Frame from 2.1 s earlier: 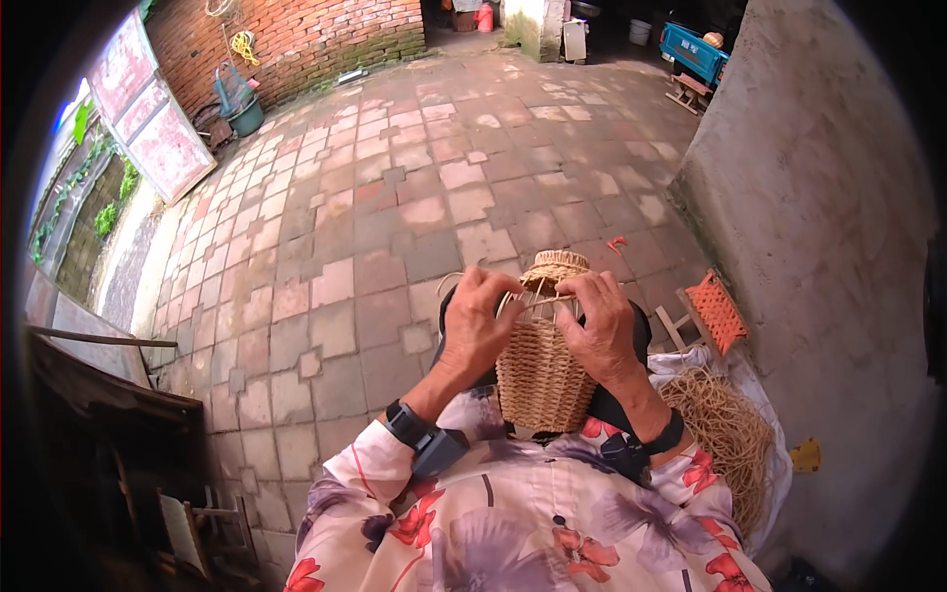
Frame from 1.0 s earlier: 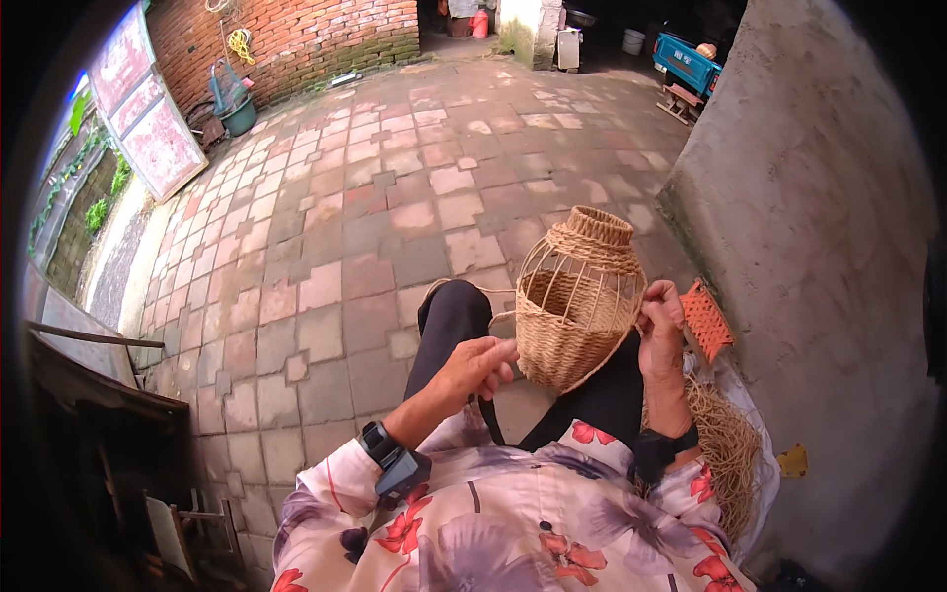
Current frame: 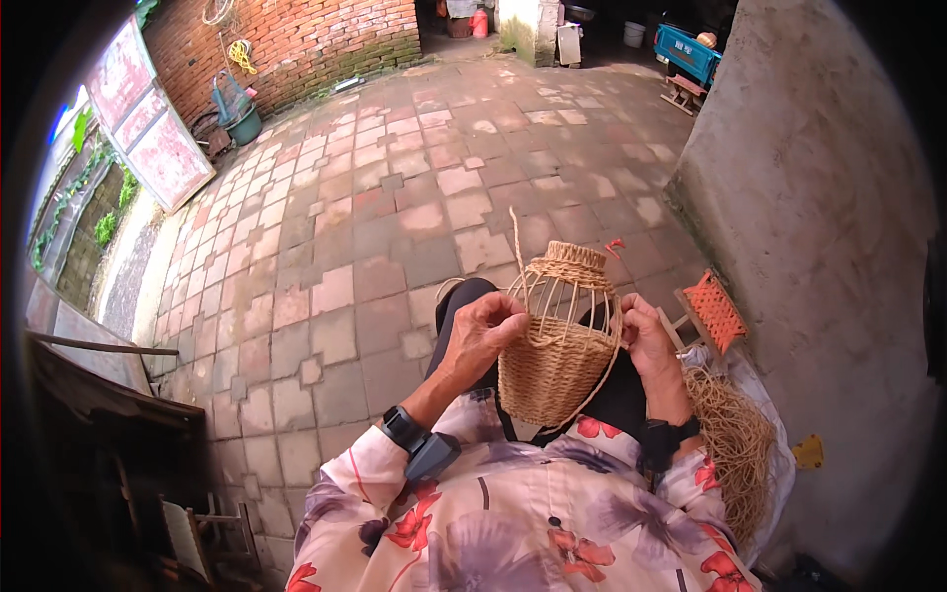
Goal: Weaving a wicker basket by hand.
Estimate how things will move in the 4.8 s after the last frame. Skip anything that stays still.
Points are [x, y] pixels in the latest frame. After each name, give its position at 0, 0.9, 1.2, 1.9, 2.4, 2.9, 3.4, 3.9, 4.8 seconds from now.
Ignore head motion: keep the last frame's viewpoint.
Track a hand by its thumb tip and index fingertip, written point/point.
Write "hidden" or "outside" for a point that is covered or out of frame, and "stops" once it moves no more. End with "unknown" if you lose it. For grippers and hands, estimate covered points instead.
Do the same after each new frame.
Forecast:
partly woven wicker basket: [558, 337] [548, 336] [546, 339] [554, 338] [552, 344] [547, 344] [543, 346] stops
twisted wicker weaving strand: [519, 266] [521, 280] [488, 301] [528, 285] [548, 300] [480, 308] [450, 334] [503, 287] [466, 343]
left hand: [525, 319]/[519, 317] [487, 307]/[487, 292] [467, 311]/[476, 323] [524, 313]/[528, 306] [493, 325]/[506, 309] [457, 319]/[461, 320] [428, 309]/[443, 318] [511, 324]/[521, 319] [446, 328]/[450, 330]
right hand: [622, 318]/[622, 309] [584, 321]/[579, 309] [570, 309]/[569, 296] [599, 325]/[601, 320] [602, 314]/[605, 312] [599, 329]/[594, 318] [560, 312]/[555, 296] [578, 335]/[576, 330] [587, 322]/[585, 315]

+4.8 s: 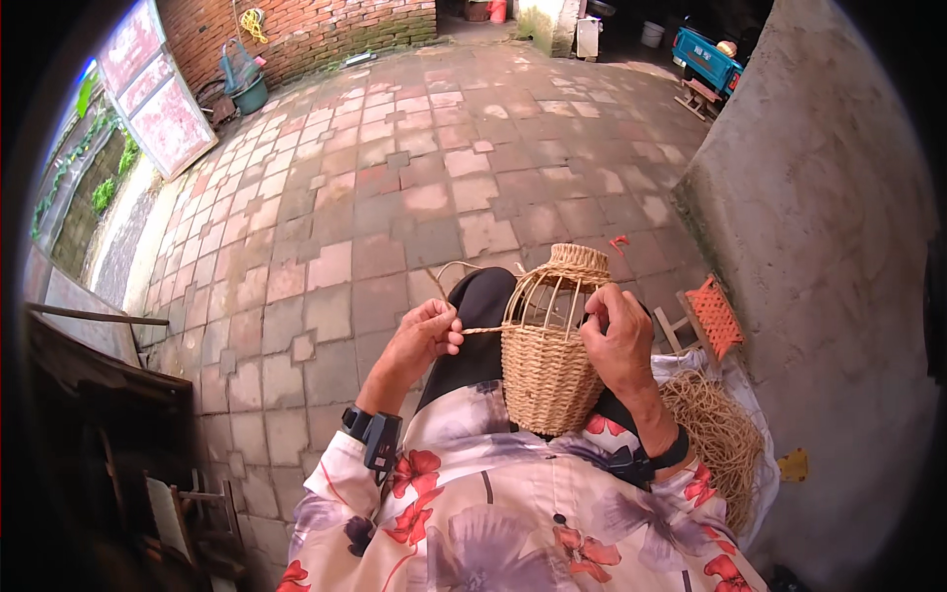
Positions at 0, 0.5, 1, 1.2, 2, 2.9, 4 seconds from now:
partly woven wicker basket: [552, 343] [564, 347] [566, 347] [565, 348] [571, 350] [563, 350] [559, 343]
twisted wicker weaving strand: [471, 330] [496, 323] [516, 296] [492, 302] [520, 287] [503, 279] [515, 283]
left hand: [452, 312]/[455, 315] [496, 302]/[497, 309] [512, 302]/[509, 289] [487, 315]/[484, 315] [517, 319]/[508, 300] [501, 308]/[500, 315] [511, 301]/[506, 311]
right hand: [598, 317]/[598, 310] [624, 328]/[630, 326] [623, 329]/[629, 329] [626, 330]/[631, 330] [637, 363]/[644, 362] [630, 365]/[637, 366] [617, 304]/[613, 296]

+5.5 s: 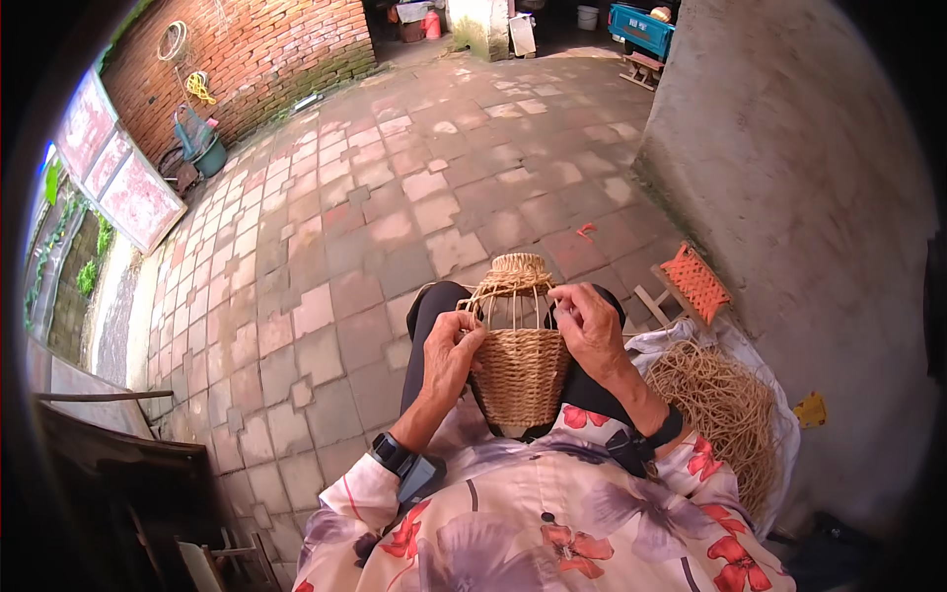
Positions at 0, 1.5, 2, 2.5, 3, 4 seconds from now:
twisted wicker weaving strand: [473, 303] [493, 317] [494, 321] [517, 332] [515, 315] [503, 320]
left hand: [479, 326]/[476, 329] [479, 333]/[482, 324] [473, 330]/[479, 320] [492, 332]/[499, 330] [487, 313]/[493, 293] [482, 327]/[483, 322]
right hand: [555, 319]/[550, 300] [524, 329]/[514, 318] [514, 331]/[509, 322] [532, 322]/[540, 327] [536, 317]/[540, 314] [520, 332]/[514, 319]

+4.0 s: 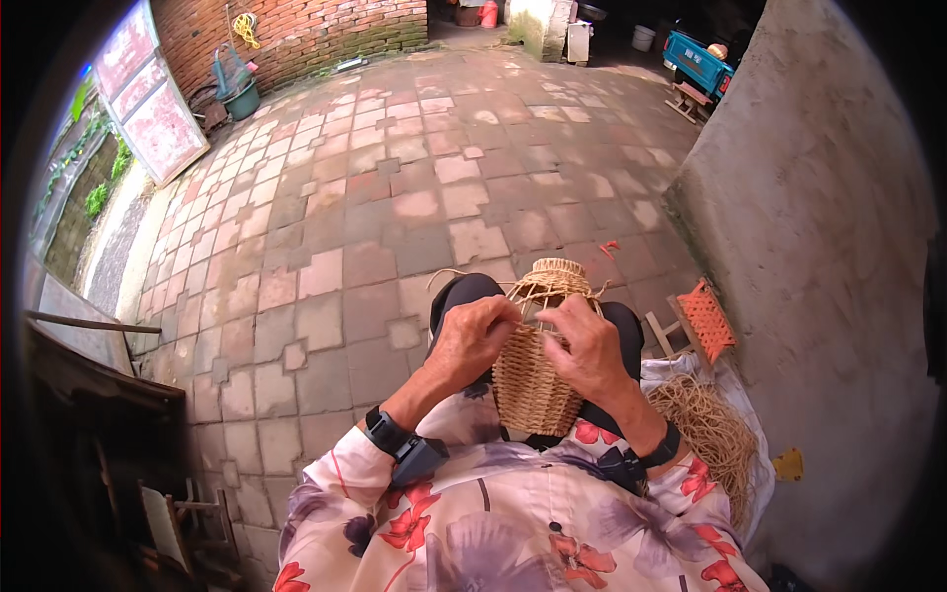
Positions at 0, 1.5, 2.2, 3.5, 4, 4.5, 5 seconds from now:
right hand: [548, 338]/[545, 324] [524, 331]/[524, 328] [541, 324]/[530, 315] [595, 342]/[589, 333] [547, 305]/[540, 297] [530, 317]/[514, 315] [536, 321]/[534, 315]

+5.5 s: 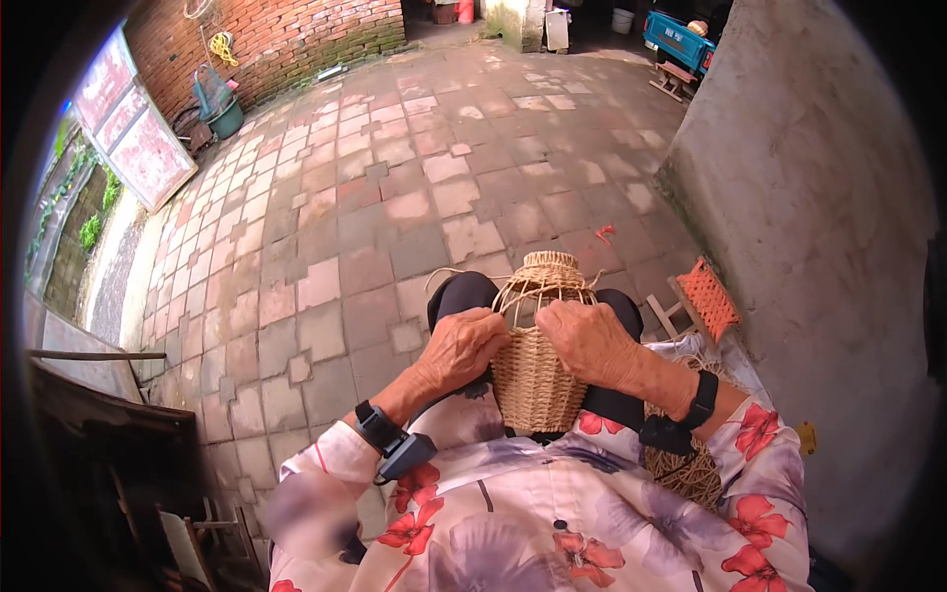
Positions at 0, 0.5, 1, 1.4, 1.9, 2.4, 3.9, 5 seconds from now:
partly woven wicker basket: [540, 348] [543, 344] [546, 341] [565, 326] [564, 336] [556, 342] [545, 343] [541, 346]
left hand: [505, 338]/[498, 337] [520, 330]/[520, 324] [540, 320]/[543, 328] [536, 334]/[517, 328] [551, 321]/[537, 309] [562, 298]/[570, 286] [526, 350]/[528, 334] [520, 340]/[520, 322]
right hand: [556, 334]/[553, 325] [557, 322]/[561, 313] [575, 268]/[570, 257] [686, 236]/[690, 230] [616, 271]/[614, 246] [579, 290]/[574, 263] [592, 344]/[590, 336] [556, 350]/[561, 346]

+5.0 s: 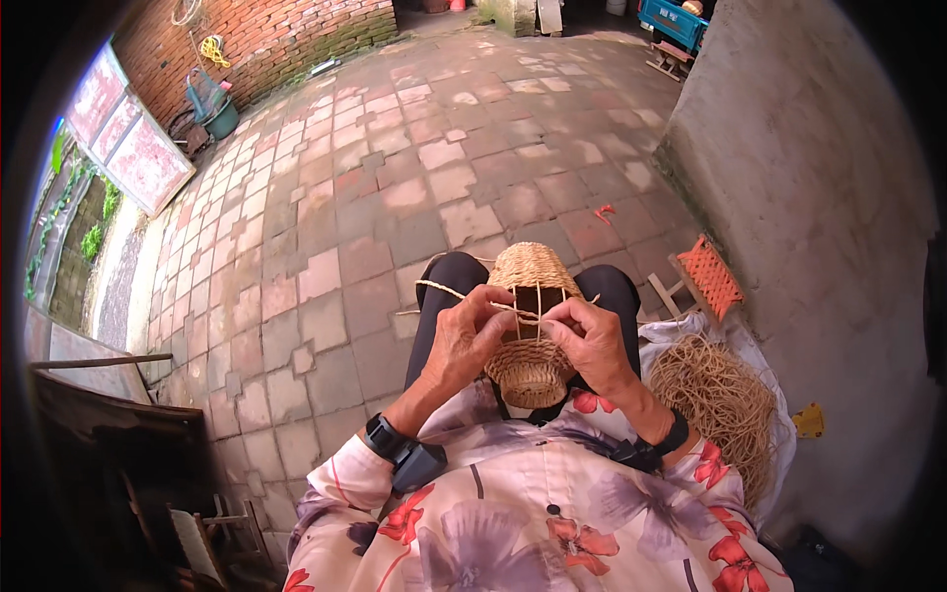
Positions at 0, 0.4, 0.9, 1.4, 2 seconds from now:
left hand: [510, 320]/[510, 302] [509, 330]/[527, 301] [489, 345]/[490, 337] [484, 344]/[482, 333] [493, 303]/[493, 285]
right hand: [546, 329]/[552, 325] [539, 329]/[545, 328] [599, 299]/[599, 295] [529, 300]/[532, 295] [589, 323]/[582, 318]

